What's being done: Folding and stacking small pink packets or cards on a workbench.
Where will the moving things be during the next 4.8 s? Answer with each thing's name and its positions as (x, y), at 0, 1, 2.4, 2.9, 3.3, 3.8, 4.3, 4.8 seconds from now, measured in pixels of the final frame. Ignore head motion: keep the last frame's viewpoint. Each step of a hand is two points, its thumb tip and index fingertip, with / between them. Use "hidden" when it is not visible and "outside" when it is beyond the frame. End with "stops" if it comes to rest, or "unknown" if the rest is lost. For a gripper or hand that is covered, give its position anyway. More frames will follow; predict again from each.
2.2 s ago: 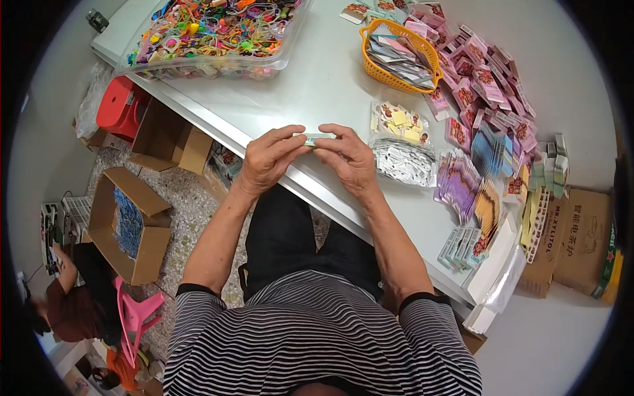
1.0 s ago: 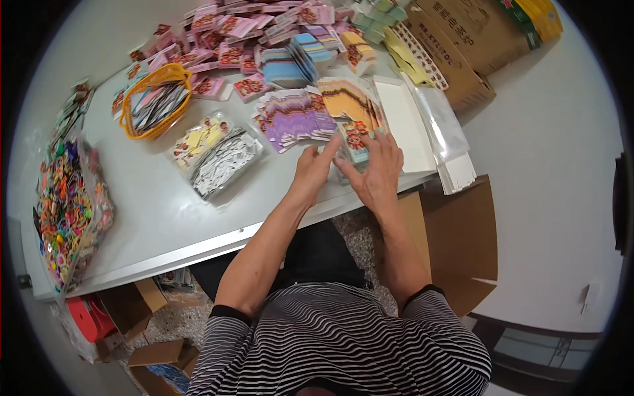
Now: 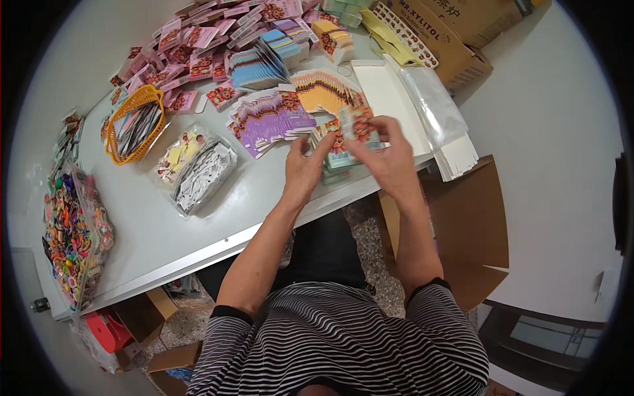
stack of mint-green boxes: (339, 156) (327, 159) (289, 173) (287, 172) (288, 176) (353, 136) (399, 64) (384, 80)
left hand: (327, 135)/(308, 140) (321, 148)/(308, 144) (298, 208)/(260, 148) (298, 212)/(257, 146) (305, 213)/(266, 150) (364, 181)/(320, 97) (394, 91)/(376, 28) (373, 91)/(383, 51)
right hand: (350, 143)/(371, 122) (335, 183)/(344, 157) (306, 140)/(284, 133) (307, 144)/(286, 135) (304, 145)/(282, 141) (377, 109)/(359, 93) (406, 105)/(409, 92) (374, 136)/(383, 122)

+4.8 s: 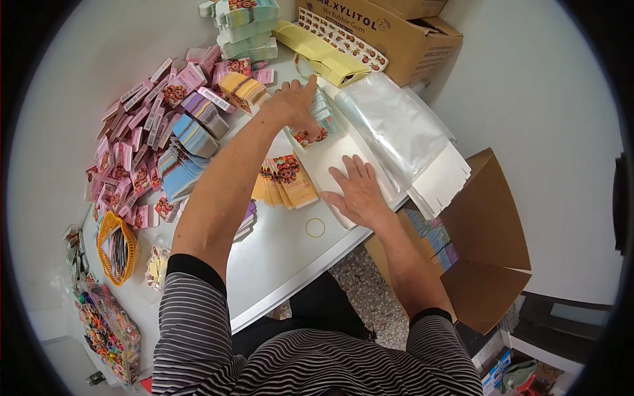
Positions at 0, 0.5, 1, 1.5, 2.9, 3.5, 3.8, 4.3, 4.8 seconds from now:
stack of mint-green boxes: (317, 119) (320, 93) (324, 97) (314, 105) (325, 114) (315, 102) (314, 97) (314, 105) (326, 101)
left hand: (311, 138)/(310, 76) (324, 121)/(294, 59) (346, 122)/(284, 82) (332, 123)/(277, 92) (308, 129)/(306, 98) (322, 119)/(300, 74) (330, 110)/(313, 80) (327, 98)/(322, 82) (324, 110)/(324, 98)
right hand: (325, 195)/(335, 169) (330, 191)/(337, 164) (348, 117)/(356, 111) (330, 116)/(333, 115) (335, 141)/(344, 120) (330, 123)/(338, 110) (335, 121)/(337, 109) (331, 120)/(335, 113) (331, 123)/(336, 118)

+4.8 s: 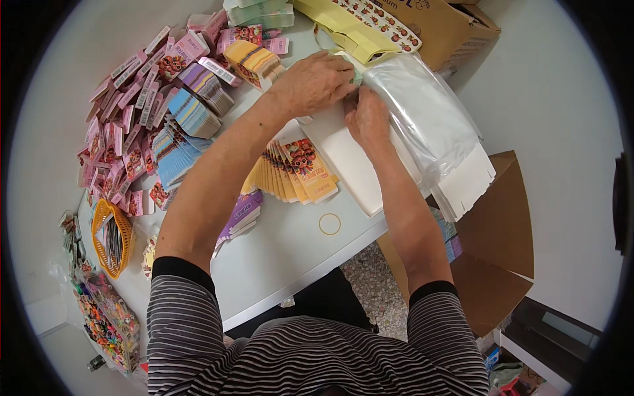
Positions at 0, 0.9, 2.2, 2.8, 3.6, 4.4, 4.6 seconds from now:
stack of mint-green boxes: (349, 79) (324, 81) (335, 66) (335, 67) (336, 70) (333, 66) (339, 66)
left hand: (347, 90)/(348, 76) (312, 112)/(289, 68) (349, 86)/(341, 40) (342, 69)/(345, 49) (341, 64)/(344, 49) (342, 67)/(346, 47) (347, 68)/(350, 51)
right hand: (352, 104)/(358, 99) (351, 99)/(361, 94) (340, 103)/(346, 87) (336, 96)/(340, 88) (329, 101)/(341, 81) (314, 105)/(327, 82) (314, 103)/(332, 81)

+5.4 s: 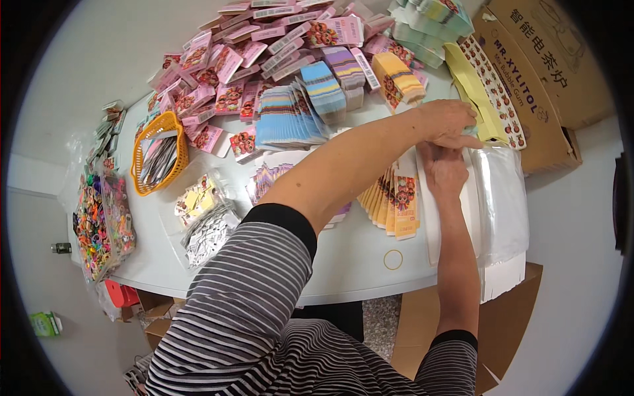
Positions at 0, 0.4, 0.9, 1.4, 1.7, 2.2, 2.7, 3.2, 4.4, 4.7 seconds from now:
stack of mint-green boxes: (464, 127) (447, 120) stops
pink box with open flap: hidden hidden hidden (272, 68) (280, 123) (256, 151) (249, 148) (196, 289) (160, 256) (163, 264)
pink printed box: hidden hidden hidden (300, 80) (309, 147) (291, 167) stops
bunch of pink boxes: hidden hidden (239, 54) (233, 76) (244, 106) (235, 122) stops
flat grey-pink card packet: hidden hidden hidden hidden hidden hidden hidden hidden (138, 142) (156, 234)
left hand: (469, 136)/(470, 121) (334, 54)/(335, 15) (273, 53)/(290, 27) (263, 102)/(290, 70) (284, 167)/(299, 140) (229, 241)/(203, 223) (211, 301)/(196, 289) (214, 293)/(215, 272) (169, 255)/(165, 240) (170, 260)/(169, 244)
right hand: (421, 143)/(441, 138) (424, 142)/(445, 147) (424, 141)/(444, 146) (423, 138)/(444, 143) (424, 139)/(445, 143) (362, 166)/(375, 132) (274, 140)/(274, 119) (238, 283)/(238, 268) (146, 142)/(149, 135) (158, 223)/(156, 218)

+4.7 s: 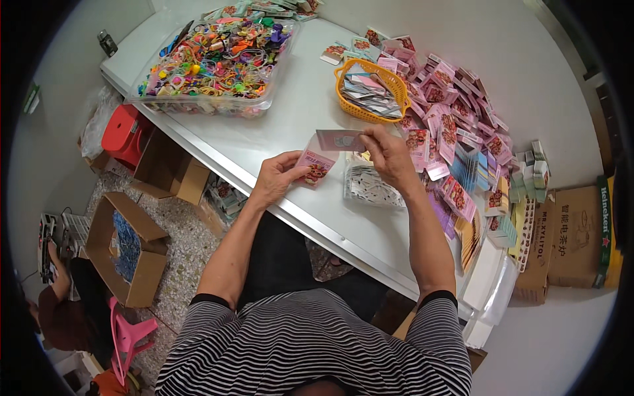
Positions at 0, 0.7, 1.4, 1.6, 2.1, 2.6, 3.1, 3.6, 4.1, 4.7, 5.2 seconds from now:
pink box with open flap: (314, 166) (314, 169) (310, 161) (312, 161) (311, 164) (299, 143) (296, 143) (293, 142) stops
flat grey-pink card packet: (342, 141) (329, 157) hidden hidden hidden hidden hidden hidden hidden hidden hidden
small yellow sticker: hidden hidden (374, 148) (384, 129) (325, 145) hidden hidden hidden hidden hidden hidden
small colorful hair tie: hidden hidden hidden hidden hidden hidden hidden (266, 44) (240, 58) (308, 122) (312, 113)
left hand: (307, 167)/(310, 154) (305, 170)/(309, 157) (302, 161)/(302, 147) (303, 162)/(303, 147) (306, 164)/(309, 151) (296, 149)/(299, 139) (300, 153)/(302, 143) (303, 150)/(304, 139) (300, 152)/(302, 139) (294, 147)/(295, 135) (292, 146)/(294, 134)
right hand: (365, 140)/(364, 134) (331, 149)/(336, 144) (379, 145)/(376, 139) (386, 133)/(384, 130) (329, 146)/(330, 141) (273, 73)/(274, 66) (248, 73)/(245, 71) (262, 33)/(254, 35) (241, 60)/(242, 60) (315, 121)/(317, 119) (309, 121)/(301, 112)

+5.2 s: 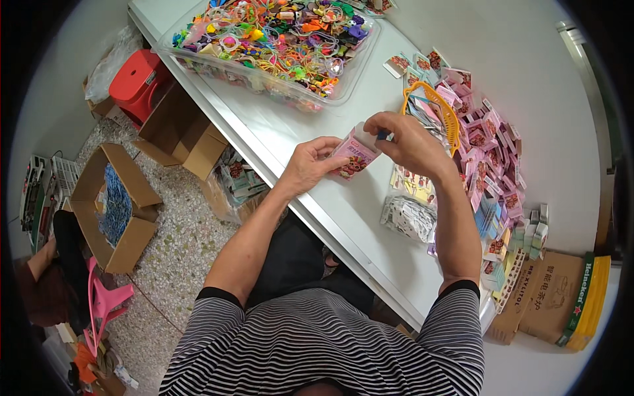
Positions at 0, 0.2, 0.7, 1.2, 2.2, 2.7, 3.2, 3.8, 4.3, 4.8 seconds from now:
pink box with open flap: (354, 155) (350, 157) (354, 151) (351, 152) (354, 156) (353, 160) (353, 161) (349, 157) (342, 172) (347, 195)
small white sachet: hidden hidden hidden hidden (440, 208) (381, 142) (360, 143) hidden hidden hidden
left hand: (346, 159)/(348, 145) (346, 160)/(347, 146) (343, 153)/(342, 141) (355, 156)/(348, 143) (345, 158)/(345, 147) (345, 161)/(346, 148) (346, 164)/(348, 151) (339, 161)/(340, 148) (332, 177)/(332, 164) (326, 197)/(336, 179)
right hand: (376, 142)/(370, 130) (367, 143)/(361, 129) (431, 192)/(433, 189) (428, 203)/(427, 197) (442, 199)/(437, 215) (384, 149)/(388, 149) (368, 147)/(372, 145) (426, 186)/(423, 178) (425, 230)/(423, 227) (443, 202)/(445, 194)

